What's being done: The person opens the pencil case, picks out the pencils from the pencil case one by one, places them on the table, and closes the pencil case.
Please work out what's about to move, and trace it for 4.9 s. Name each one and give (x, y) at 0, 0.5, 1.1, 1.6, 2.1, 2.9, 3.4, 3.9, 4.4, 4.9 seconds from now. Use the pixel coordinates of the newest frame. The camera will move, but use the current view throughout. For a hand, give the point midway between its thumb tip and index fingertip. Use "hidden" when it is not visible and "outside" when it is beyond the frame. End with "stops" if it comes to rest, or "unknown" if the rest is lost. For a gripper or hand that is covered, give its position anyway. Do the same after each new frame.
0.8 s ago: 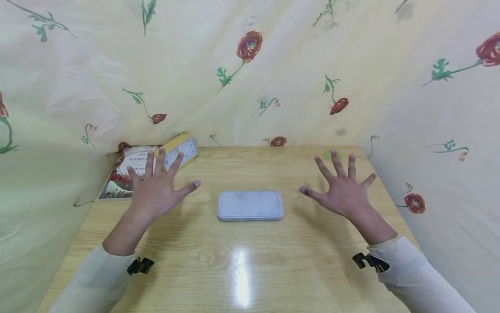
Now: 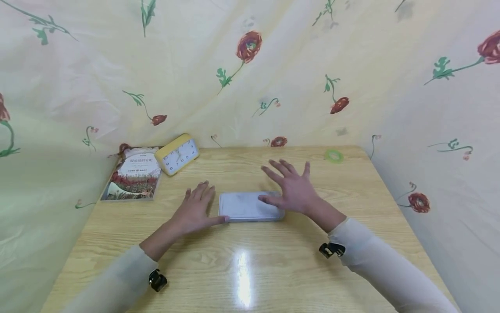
left hand: (228, 202) (232, 208) stops
right hand: (269, 183) (253, 210) (252, 211) (253, 210) (253, 202) (269, 176) (270, 188) (267, 198) stops

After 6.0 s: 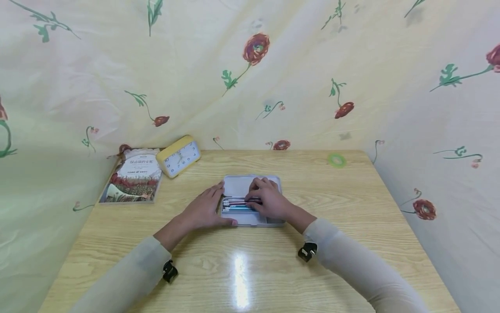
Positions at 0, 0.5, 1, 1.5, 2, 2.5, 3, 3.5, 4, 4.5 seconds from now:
dark red pencil: (252, 200) (252, 200) (254, 200) (292, 188) (319, 190) stops
right hand: (254, 204) (253, 204) (262, 199) (296, 189) (322, 192) (323, 193) (313, 192) (282, 200) (266, 204) (255, 204)

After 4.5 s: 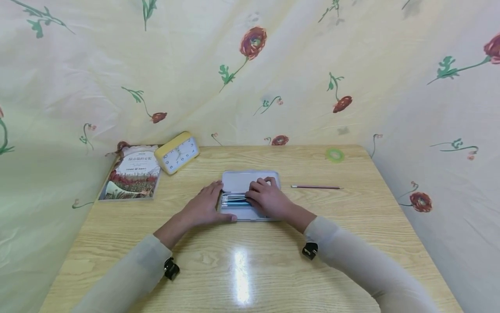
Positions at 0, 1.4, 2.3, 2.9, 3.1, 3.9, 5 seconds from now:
dark blue pencil: (251, 197) (270, 190) (318, 189) stops
right hand: (254, 200) (272, 191) (319, 191) (317, 189) (317, 190) (315, 190) (275, 206)

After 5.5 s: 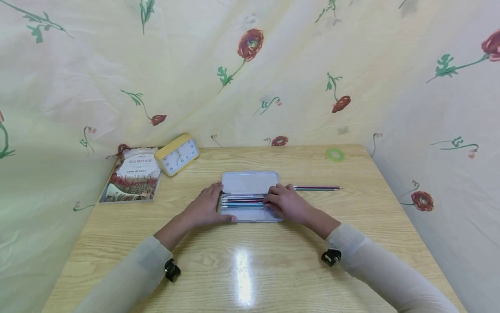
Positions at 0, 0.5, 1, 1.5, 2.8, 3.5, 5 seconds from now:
light blue pencil: (250, 205) (250, 203) (246, 203) (245, 204) (249, 201) (263, 195) (313, 192)
right hand: (273, 207) (271, 206) (263, 205) (250, 205) (249, 202) (278, 195) (322, 193)

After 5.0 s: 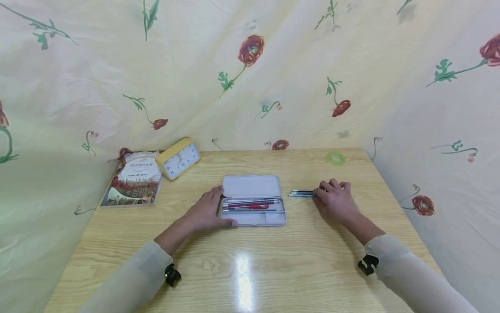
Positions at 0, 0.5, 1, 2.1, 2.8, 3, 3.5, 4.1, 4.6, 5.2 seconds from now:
teal pencil: (251, 210) (251, 210) (251, 210) (249, 210) (250, 209) (250, 209) (252, 204) (264, 200) (287, 196) (312, 196)
right hand: (323, 197) (313, 197) (282, 205) (271, 211) (254, 212) (253, 212) (256, 208) (273, 201) (293, 196) (318, 198)

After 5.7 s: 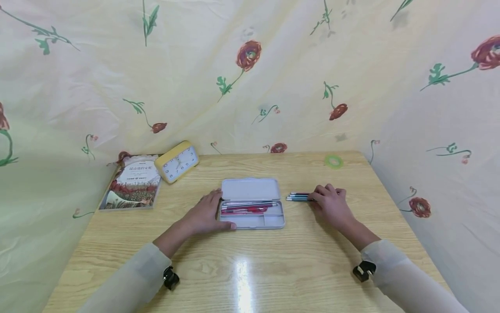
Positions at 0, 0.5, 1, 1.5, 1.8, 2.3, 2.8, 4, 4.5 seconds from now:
right hand: (319, 202) (318, 202) (314, 200) (292, 201) (281, 206) (277, 205) (277, 204) (253, 206) (253, 208)

